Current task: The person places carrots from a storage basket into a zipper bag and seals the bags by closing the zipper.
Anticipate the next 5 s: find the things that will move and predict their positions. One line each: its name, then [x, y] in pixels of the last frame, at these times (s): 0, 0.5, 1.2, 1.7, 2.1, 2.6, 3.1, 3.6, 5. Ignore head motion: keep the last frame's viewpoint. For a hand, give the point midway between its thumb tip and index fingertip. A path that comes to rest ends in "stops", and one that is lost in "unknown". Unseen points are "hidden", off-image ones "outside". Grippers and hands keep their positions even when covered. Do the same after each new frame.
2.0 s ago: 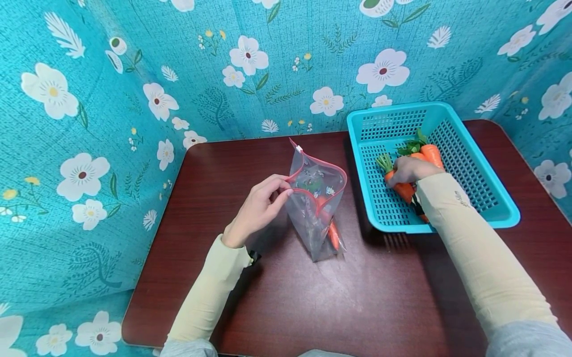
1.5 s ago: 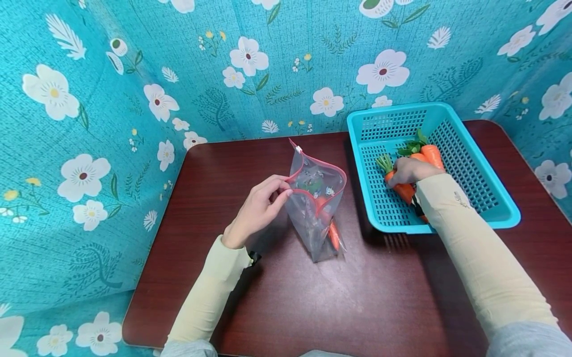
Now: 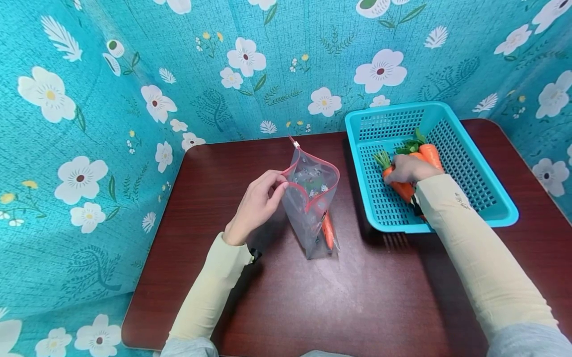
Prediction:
carrot with thin green stalks: [400, 186] [399, 182] [395, 174] [392, 168] [388, 163] [382, 157] [378, 153] [372, 150] [357, 140]
right hand: [395, 173] [394, 166] [388, 155] [387, 146] [384, 141] [378, 135] [374, 129] [371, 124] [361, 112]

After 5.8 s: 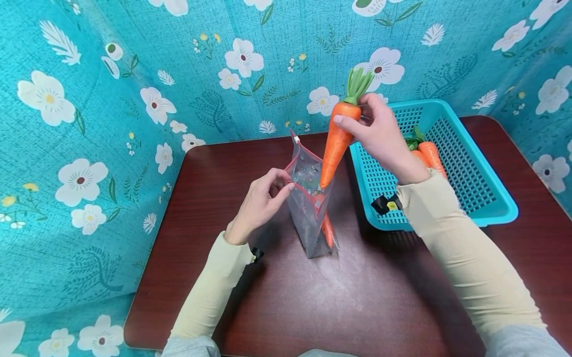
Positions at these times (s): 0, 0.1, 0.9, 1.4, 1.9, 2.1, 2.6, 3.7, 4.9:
clear zipper bag with red seal: [309, 204] [309, 204] [308, 207] [309, 207] [309, 207] [309, 207] [316, 205] [320, 202] [325, 187]
carrot with thin green stalks: [339, 138] [337, 140] [323, 159] [321, 165] [321, 169] [321, 171] [304, 208] [309, 204] [334, 192]
right hand: [347, 112] [345, 114] [328, 136] [327, 144] [326, 149] [326, 151] [325, 149] [336, 159] [339, 139]

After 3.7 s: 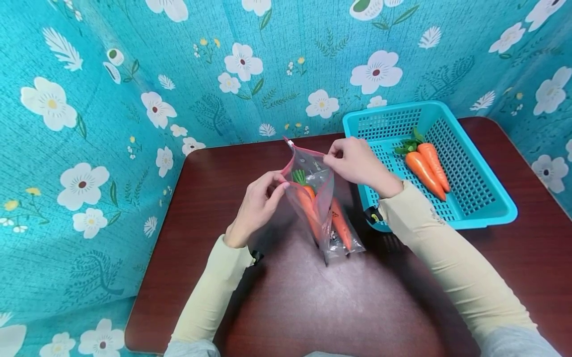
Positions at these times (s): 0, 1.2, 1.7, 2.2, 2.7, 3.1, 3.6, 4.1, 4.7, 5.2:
clear zipper bag with red seal: [320, 204] [324, 189] [314, 189] [311, 193] [312, 195] stops
carrot with thin green stalks: [309, 206] [333, 194] [318, 197] [307, 204] [314, 208] stops
left hand: [292, 185] [287, 182] [277, 174] [279, 172] [284, 178] [286, 182] [289, 184] stops
right hand: [335, 161] [338, 142] [337, 144] [336, 152] [335, 160] [337, 163] [340, 164] [340, 163] [339, 162] [340, 155]

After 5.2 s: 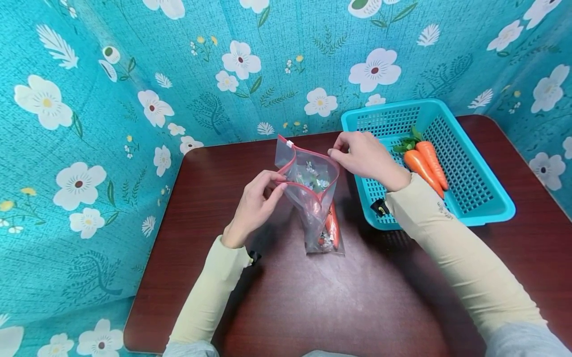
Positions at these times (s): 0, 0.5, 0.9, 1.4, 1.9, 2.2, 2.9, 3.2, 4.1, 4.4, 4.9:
carrot with broad green leaves: [421, 168] [421, 168] [421, 168] [421, 168] [421, 168] [417, 170] [416, 173] [416, 172] [410, 176] stops
right hand: [339, 153] [351, 137] [366, 124] [393, 119] [410, 135] [411, 145] [413, 156] [413, 157] [410, 164] [409, 167] [407, 170]

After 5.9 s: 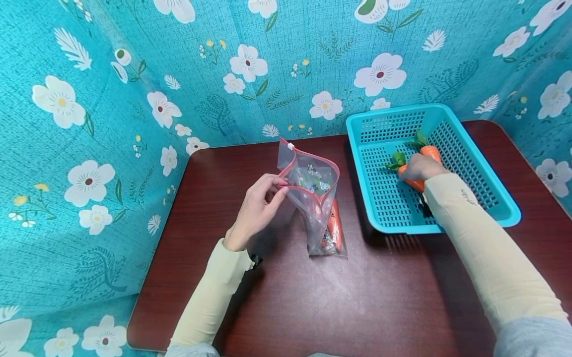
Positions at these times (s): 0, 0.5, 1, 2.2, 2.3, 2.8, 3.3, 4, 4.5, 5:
carrot with broad green leaves: [414, 181] [414, 182] [412, 178] [406, 165] [406, 165] [401, 162] [396, 159] [386, 152] [374, 152] [365, 153]
right hand: [412, 174] [411, 174] [410, 167] [400, 153] [399, 153] [392, 150] [389, 146] [379, 139] [372, 134] [367, 130]

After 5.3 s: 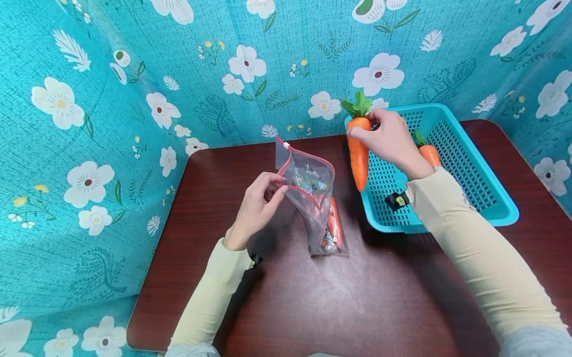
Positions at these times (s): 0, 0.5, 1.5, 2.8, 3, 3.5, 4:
carrot with broad green leaves: [359, 151] [356, 144] [333, 141] [315, 176] [306, 202] [306, 202] [315, 203]
right hand: [362, 127] [361, 120] [340, 118] [321, 148] [322, 148] [327, 165] [335, 156]

